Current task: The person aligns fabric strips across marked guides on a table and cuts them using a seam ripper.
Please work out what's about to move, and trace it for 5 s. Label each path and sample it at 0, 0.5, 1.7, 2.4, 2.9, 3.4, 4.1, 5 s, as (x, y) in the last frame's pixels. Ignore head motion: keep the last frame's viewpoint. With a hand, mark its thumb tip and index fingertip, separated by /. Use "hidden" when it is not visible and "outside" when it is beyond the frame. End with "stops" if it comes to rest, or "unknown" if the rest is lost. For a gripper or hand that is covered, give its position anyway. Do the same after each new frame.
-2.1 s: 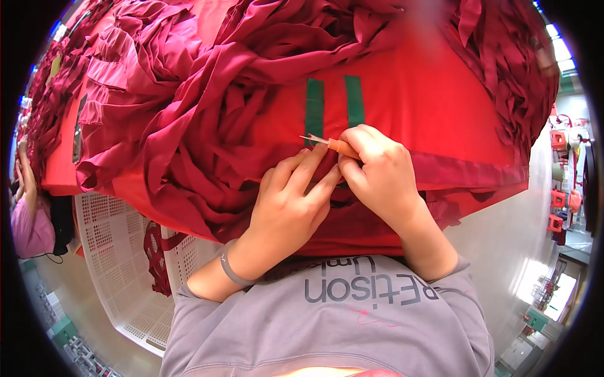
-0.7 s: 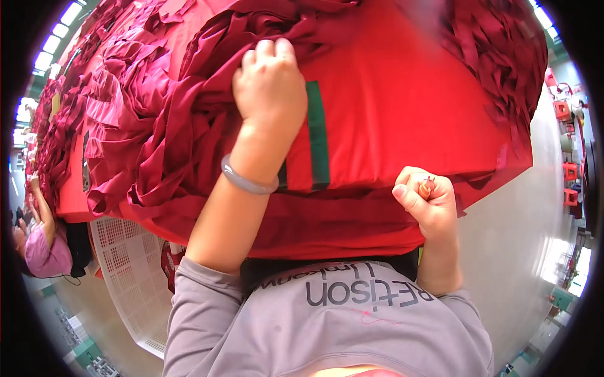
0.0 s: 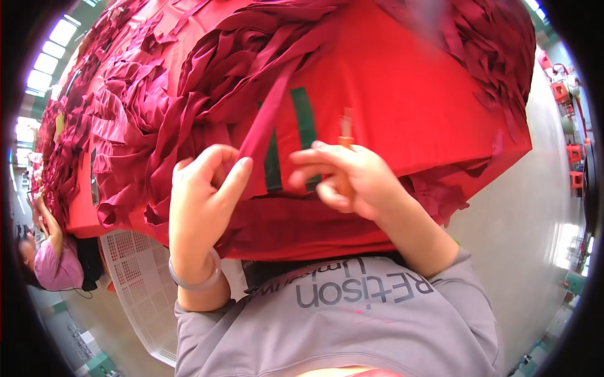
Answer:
orange-handled seam ripper: (346, 139) (453, 105) hidden hidden hidden hidden hidden (504, 108)
maroon fabric strip: (269, 111) (341, 142) (375, 153) (366, 130) (372, 118) (409, 156) (398, 166) (406, 148)
left hand: (243, 165)/(237, 174) (254, 206)/(235, 201) (222, 179)/(223, 166) (197, 156)/(189, 128) (217, 168)/(222, 148) (238, 182)/(248, 152) (236, 186)/(247, 169) (286, 189)/(287, 163)
right hand: (320, 143)/(295, 162) (488, 88)/(458, 68) (540, 124)/(540, 128) (569, 135)/(561, 155) (542, 135)/(546, 118) (531, 128)/(529, 136) (549, 130)/(547, 132) (491, 114)/(499, 101)

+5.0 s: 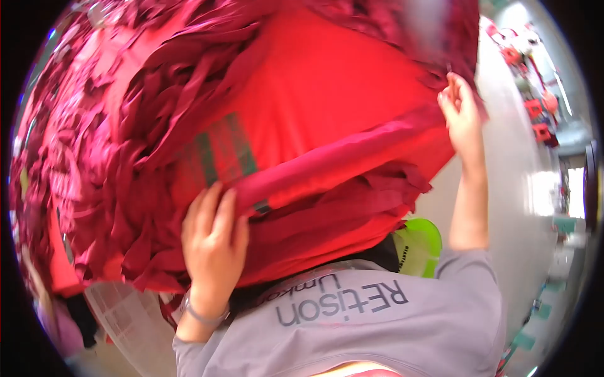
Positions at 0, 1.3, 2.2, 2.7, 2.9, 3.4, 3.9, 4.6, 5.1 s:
orange-handled seam ripper: (452, 87) (286, 127) (242, 188) (251, 150) (253, 194) (253, 189) (239, 177) (357, 165) (388, 165)
maroon fabric strip: (349, 153) (297, 167) (324, 157) (347, 148) (331, 155) (332, 156) (347, 150) (322, 201) (322, 201)
left hand: (236, 218)/(231, 193) (244, 221)/(240, 189) (241, 221)/(233, 189) (242, 222)/(233, 192) (243, 222)/(240, 192) (244, 224)/(240, 193) (241, 223)/(237, 194) (164, 183)/(160, 170) (180, 132)/(173, 133)
right hand: (438, 96)/(446, 80) (289, 155)/(286, 132) (258, 212)/(248, 193) (263, 182)/(256, 157) (269, 217)/(259, 196) (270, 210)/(260, 190) (246, 174)/(246, 172) (326, 162)/(357, 173) (359, 155)/(383, 173)

